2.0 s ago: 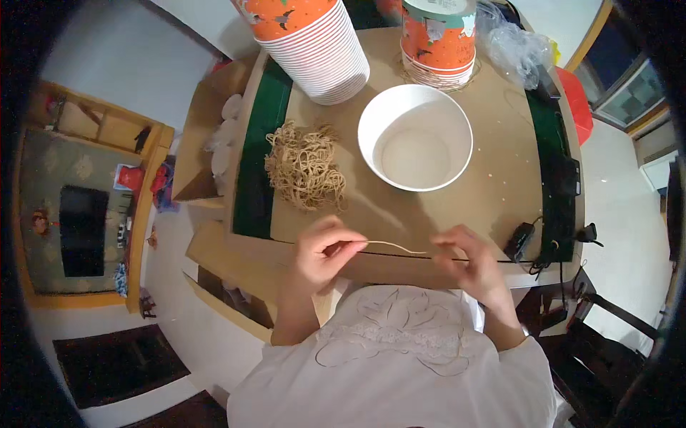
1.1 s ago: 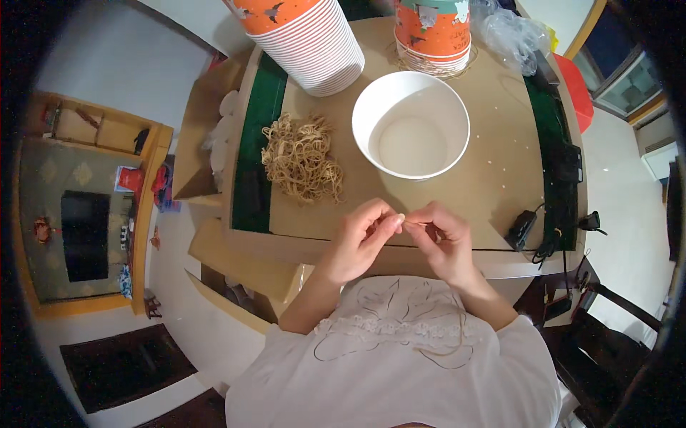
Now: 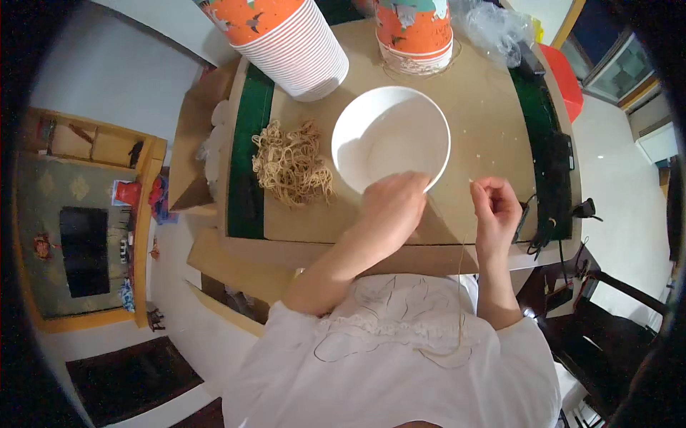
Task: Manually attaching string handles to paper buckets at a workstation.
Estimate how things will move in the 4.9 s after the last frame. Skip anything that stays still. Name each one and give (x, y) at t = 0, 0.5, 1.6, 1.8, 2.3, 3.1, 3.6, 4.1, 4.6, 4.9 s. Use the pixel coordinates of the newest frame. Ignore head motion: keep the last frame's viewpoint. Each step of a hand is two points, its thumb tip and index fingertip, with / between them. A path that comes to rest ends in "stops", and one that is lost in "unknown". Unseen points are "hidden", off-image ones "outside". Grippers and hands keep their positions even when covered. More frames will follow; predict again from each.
orange paper bucket with white interior: (390, 139) (373, 163) (374, 165) (372, 165) (371, 169) (378, 187) stops
piece of tan twine: (462, 255) (426, 196) (416, 204) (416, 203) (415, 202) (434, 229) (429, 248) (425, 205) (434, 246) (427, 208)
left hand: (423, 196)/(425, 187) (402, 214)/(415, 180) (405, 209)/(412, 192) (403, 202)/(411, 189) (404, 182)/(403, 186) (400, 181)/(404, 187) (410, 184)/(412, 190) (404, 184)/(405, 191) (405, 182)/(407, 188) (410, 180)/(410, 185)
right hand: (472, 186)/(475, 187) (429, 198)/(430, 192) (418, 208)/(422, 205) (420, 206)/(423, 203) (400, 248)/(397, 236) (449, 193)/(449, 189) (372, 298)/(368, 287) (448, 306)/(426, 288) (439, 332)/(440, 325) (391, 336)/(390, 324)

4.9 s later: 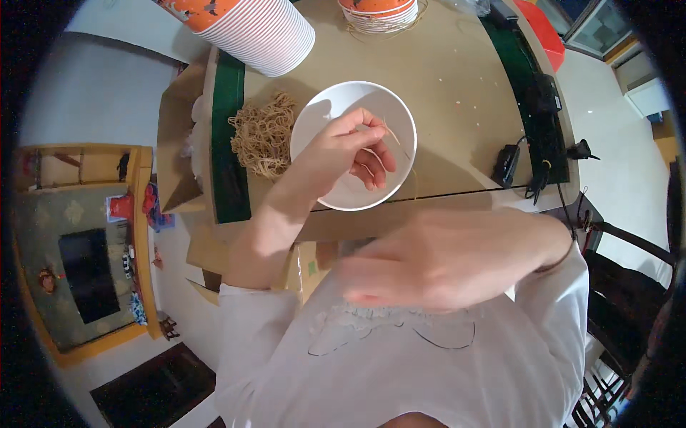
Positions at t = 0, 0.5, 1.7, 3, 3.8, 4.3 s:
piece of tan twine: (403, 150) (330, 213) (394, 146) (291, 237) (321, 218) (327, 217)
left hand: (384, 128)/(387, 135) (381, 128)/(384, 137) (371, 163)/(362, 147) (380, 152)/(393, 144) (388, 136)/(391, 144) (395, 140)/(396, 149)
right hand: (380, 292)/(376, 279) (391, 109)/(386, 96) (401, 151)/(402, 146) (395, 129)/(398, 129) (402, 150)/(404, 142) (406, 154)/(408, 146)

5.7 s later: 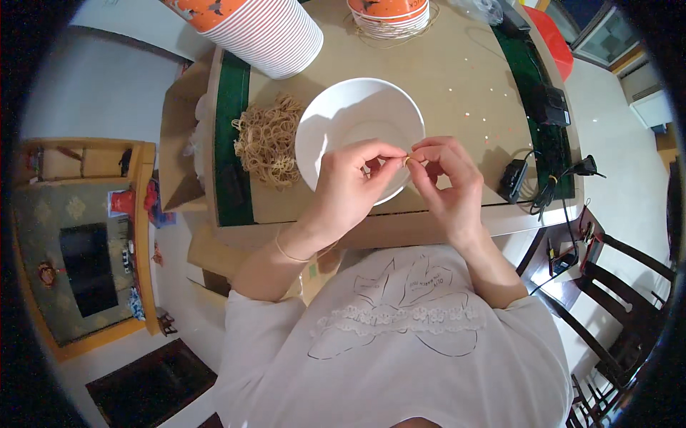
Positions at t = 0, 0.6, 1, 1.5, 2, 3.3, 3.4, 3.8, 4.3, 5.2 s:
orange paper bucket with white interior: (360, 138) (360, 138) (360, 138) (360, 138) (368, 133) (389, 135) (389, 136) (378, 117) (354, 115) (359, 121)
piece of tan twine: (316, 255) (337, 248) (327, 256) (332, 253) (341, 221) (405, 146) (408, 156) (551, 164) (361, 157) (355, 140)
left hand: (396, 162)/(399, 155) (383, 148)/(382, 150) (392, 159)/(391, 157) (399, 178)/(402, 179) (349, 140)/(356, 143) (404, 214)/(408, 210) (395, 202)/(399, 199) (398, 179)/(396, 173) (373, 139)/(372, 122) (377, 155)/(373, 143)
right hand: (412, 165)/(417, 158) (414, 168)/(420, 164) (412, 169)/(415, 157) (426, 178)/(421, 168) (427, 184)/(430, 168) (424, 227)/(417, 209) (429, 227)/(423, 217) (592, 240)/(607, 209) (425, 182)/(421, 160) (402, 155)/(402, 150)

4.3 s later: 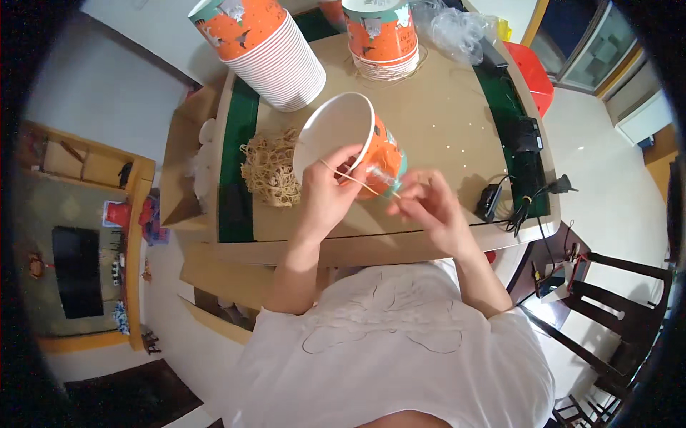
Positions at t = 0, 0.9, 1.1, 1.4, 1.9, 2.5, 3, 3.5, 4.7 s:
orange paper bucket with white interior: (349, 146) (353, 150) (355, 150) (352, 147) (353, 144) (361, 154) (361, 154) (369, 145) (380, 142)
piece of tan twine: (354, 180) (349, 166) (352, 167) (356, 167) (387, 186) (381, 227) (381, 161) (381, 168) (382, 174)
left hand: (365, 166)/(364, 152) (367, 180)/(364, 169) (369, 181)/(368, 166) (372, 181)/(373, 167) (376, 181)/(374, 166) (386, 220)/(394, 199) (349, 211)/(347, 188) (374, 176)/(377, 154) (384, 172)/(387, 158)
right hand: (406, 200)/(403, 182) (388, 180)/(388, 176) (393, 178)/(393, 174) (387, 191)/(390, 187) (395, 174)/(395, 172) (396, 215)/(391, 212) (416, 203)/(416, 198) (376, 230)/(375, 224) (403, 170)/(410, 167)

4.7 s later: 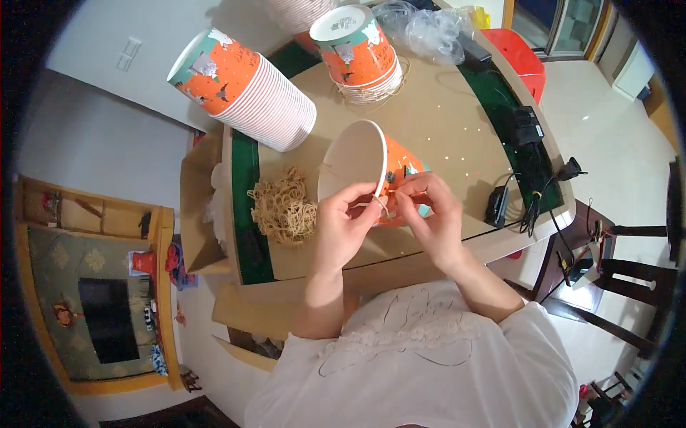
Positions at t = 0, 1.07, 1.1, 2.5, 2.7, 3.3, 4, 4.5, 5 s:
orange paper bucket with white interior: (370, 174) (358, 179) (358, 179) (346, 201) stops
piece of tan twine: (381, 203) (388, 209) (389, 210) (405, 198) (408, 198) (402, 208) (405, 210) stops
left hand: (382, 201)/(383, 186) (383, 202)/(390, 187) (383, 202)/(389, 188) (382, 205)/(374, 189) (401, 203)/(386, 175) (392, 206)/(379, 197) (380, 208)/(388, 206) (389, 206)/(388, 205) (402, 208)/(385, 196)
right hand: (401, 196)/(406, 192) (400, 198)/(407, 193) (400, 200)/(406, 194) (405, 182)/(407, 181) (406, 184)/(407, 183) (406, 191)/(405, 187) (404, 188)/(404, 188) (410, 187)/(410, 188) (412, 195)/(411, 194)

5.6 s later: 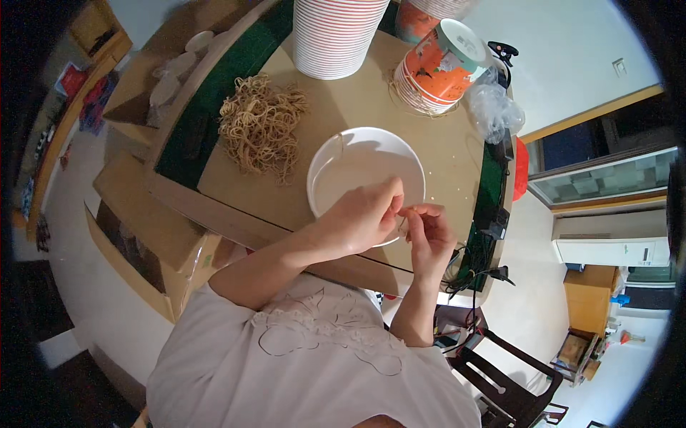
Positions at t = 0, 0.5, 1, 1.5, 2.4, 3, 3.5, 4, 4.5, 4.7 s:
piece of tan twine: (402, 227) (399, 225) (406, 213) (395, 216) (383, 217) (339, 162) (376, 217) stops
left hand: (388, 217)/(389, 206) (375, 224)/(382, 225) (392, 221)/(393, 217) (390, 223)/(391, 217) (387, 209)/(379, 221) (376, 214)/(374, 215) (371, 215)/(372, 214) (371, 211)/(375, 210) (370, 211)/(375, 206) (373, 208)/(374, 204)
right hand: (412, 213)/(412, 210) (415, 209)/(414, 208) (406, 211)/(406, 208) (397, 217)/(401, 213) (386, 229)/(395, 222) (377, 230)/(388, 219) (379, 227)/(386, 221) stops

